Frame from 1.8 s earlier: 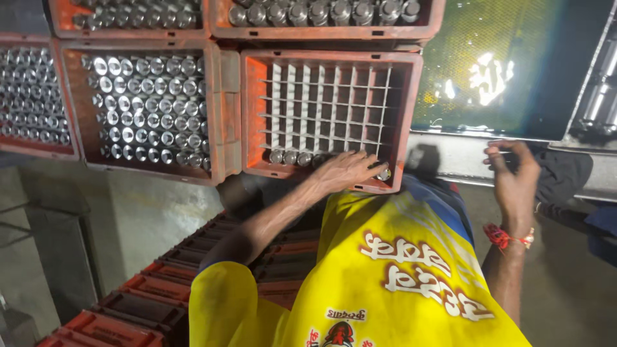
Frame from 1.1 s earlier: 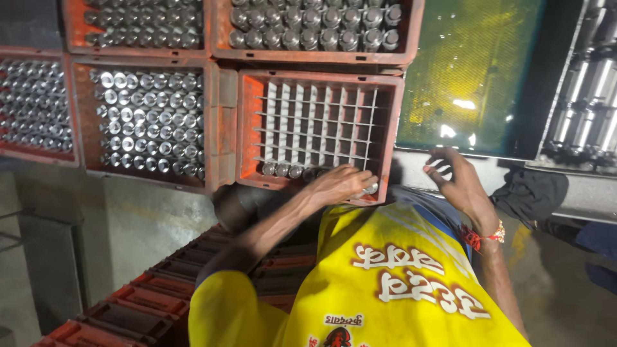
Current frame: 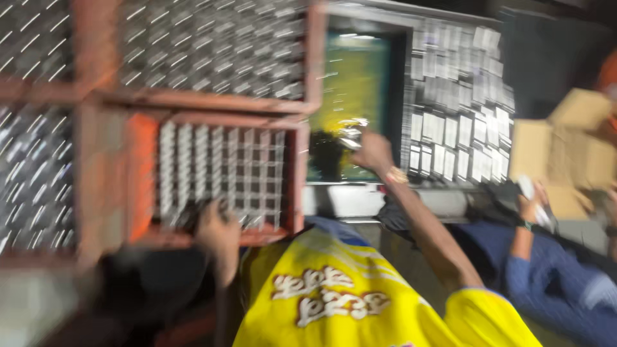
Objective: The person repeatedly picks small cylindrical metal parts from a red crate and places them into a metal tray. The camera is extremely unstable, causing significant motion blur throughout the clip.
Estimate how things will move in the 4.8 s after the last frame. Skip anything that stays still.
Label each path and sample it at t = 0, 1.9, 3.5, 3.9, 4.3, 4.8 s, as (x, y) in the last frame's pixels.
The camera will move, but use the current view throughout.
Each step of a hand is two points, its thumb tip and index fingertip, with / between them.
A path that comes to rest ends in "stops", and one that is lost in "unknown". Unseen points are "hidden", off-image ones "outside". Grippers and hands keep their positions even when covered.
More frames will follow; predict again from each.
bunch of shiny steel cylinders: (353, 138) (407, 163) hidden hidden hidden hidden
bunch of shiny steel cylinders: hidden hidden (382, 135) (508, 84) (509, 48) hidden
left hand: (224, 207)/(220, 199) (247, 228)/(260, 212) (238, 205)/(235, 199) (223, 205)/(218, 205) (225, 205)/(216, 217) (243, 204)/(238, 198)
right hand: (354, 157)/(361, 134) (380, 169)/(386, 165) (386, 154)/(387, 143) (501, 87)/(509, 84) (501, 49)/(508, 57) unknown

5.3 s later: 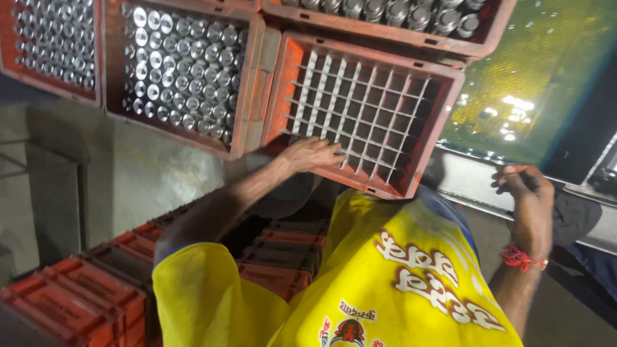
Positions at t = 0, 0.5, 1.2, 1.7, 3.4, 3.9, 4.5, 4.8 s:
bunch of shiny steel cylinders: hidden (400, 170) (544, 105) (595, 111) hidden hidden hidden hidden
bunch of shiny steel cylinders: (302, 144) (302, 144) (302, 144) (302, 144) (302, 144) (348, 155) (438, 176) (514, 128)
left hand: (327, 155)/(345, 152) (387, 179)/(407, 160) (363, 151)/(361, 137) (359, 149)/(354, 137) (358, 150)/(354, 138) (292, 153)/(313, 146) (418, 186)/(437, 160) (422, 152)/(418, 116)
right hand: (507, 172)/(502, 175) (410, 201)/(440, 153) (526, 120)/(550, 93) (574, 130)/(584, 109) outside (505, 169)/(503, 167) (431, 196)/(466, 158) (505, 144)/(535, 122)

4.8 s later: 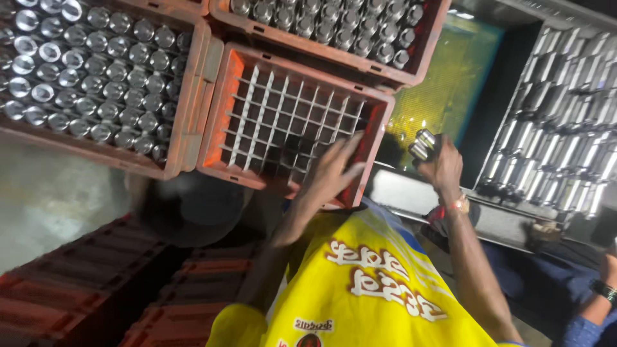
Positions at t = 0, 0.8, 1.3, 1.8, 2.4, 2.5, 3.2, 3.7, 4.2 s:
red plastic crate with white grid divider: (295, 125) (295, 125) (295, 125) (295, 125) (295, 125) (295, 125) (317, 132) (337, 206) (224, 266)
bunch of shiny steel cylinders: (423, 146) (433, 124) (598, 216) outside outside outside hidden hidden hidden
left hand: (363, 164)/(360, 134) (304, 164)/(302, 155) (300, 160)/(300, 155) (288, 157)/(286, 156) (288, 156)/(284, 157) (287, 159)/(282, 157) (364, 183)/(365, 175) (387, 265)/(381, 256) outside
right hand: (416, 159)/(435, 142) (436, 144)/(445, 124) (580, 208)/(560, 211) (583, 204)/(590, 202) outside outside (449, 219)/(445, 215) (422, 278)/(449, 261) (328, 237)/(315, 222)

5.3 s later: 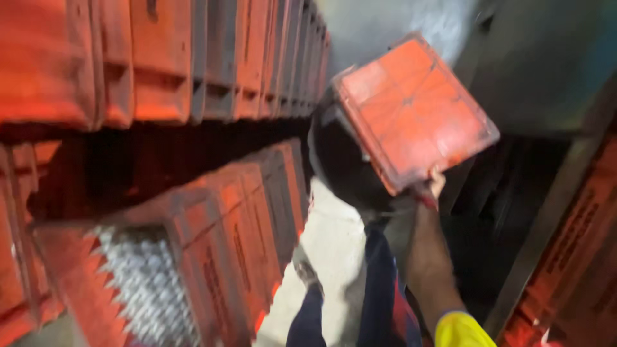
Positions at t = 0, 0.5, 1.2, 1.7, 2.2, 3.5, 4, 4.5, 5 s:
red plastic crate with white grid divider: (415, 114) (392, 201) (96, 313) (146, 296) outside hidden hidden hidden hidden
left hand: (248, 337)/(243, 321) outside/(220, 337) outside outside outside outside outside outside outside
right hand: (427, 167)/(421, 160) (382, 215)/(381, 211) outside outside outside outside outside outside outside

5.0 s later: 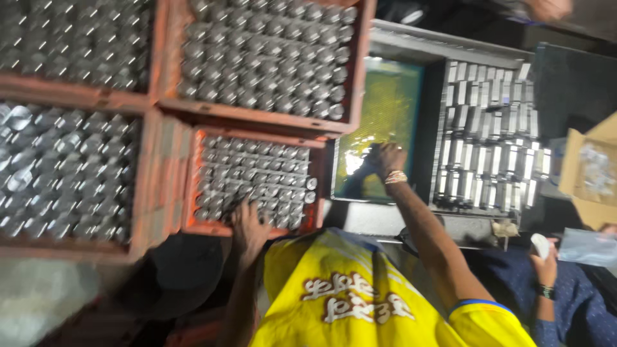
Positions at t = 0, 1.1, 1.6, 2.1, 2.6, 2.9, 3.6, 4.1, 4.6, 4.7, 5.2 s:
bunch of shiny steel cylinders: (384, 151) (463, 151) (471, 153) (471, 153) (471, 153) (471, 153) hidden hidden hidden hidden hidden
bunch of shiny steel cylinders: hidden (292, 154) (292, 154) (292, 154) (292, 154) (292, 154) (292, 154) (298, 153) (303, 152) (303, 152) (378, 161)
left hand: (264, 212)/(256, 200) (258, 212)/(254, 204) (264, 213)/(256, 206) (264, 212)/(257, 205) (261, 211)/(255, 204) (260, 209)/(256, 203) (278, 196)/(278, 183) (300, 168)/(303, 163) (299, 162)/(298, 159) (298, 168)/(302, 162) (314, 121)/(322, 100)
right hand: (372, 155)/(384, 141) (459, 165)/(479, 152) (460, 165)/(501, 155) (458, 187)/(482, 172) (458, 180)/(471, 170) (458, 179)/(469, 168) (452, 190)/(476, 175) (398, 184)/(403, 184) (364, 198)/(368, 191) (361, 197)/(370, 182) (383, 171)/(388, 157)

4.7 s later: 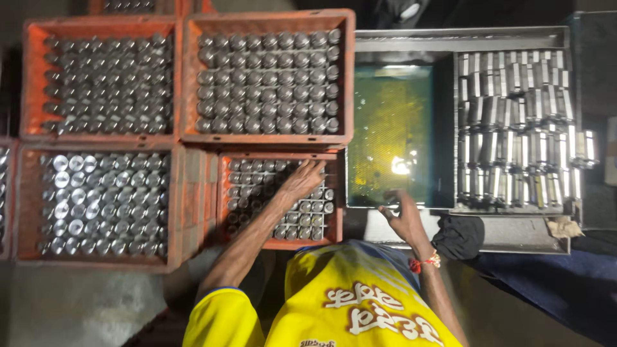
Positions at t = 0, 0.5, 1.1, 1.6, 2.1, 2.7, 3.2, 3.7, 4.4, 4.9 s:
bunch of shiny steel cylinders: (319, 169) (395, 170) (412, 172) (481, 153) (523, 107) (545, 75) hidden hidden hidden hidden
bunch of shiny steel cylinders: hidden hidden hidden hidden hidden hidden (304, 174) (305, 173) (406, 171) (400, 172)
left hand: (315, 184)/(320, 178) (313, 140)/(318, 121) (282, 118)/(272, 111) (269, 118)/(268, 111) (267, 121)/(265, 111) (273, 120)/(269, 112) (305, 191)/(313, 177) (304, 182)/(308, 180) (281, 104)/(264, 81) (268, 110)/(267, 107)
right hand: (377, 208)/(385, 192) (402, 179)/(405, 165) (413, 186)/(425, 163) (479, 161)/(489, 168) (515, 110)/(554, 99) (535, 72)/(543, 69) (395, 209)/(397, 206) (378, 220)/(386, 212) (402, 170)/(411, 153) (401, 185)/(412, 179)

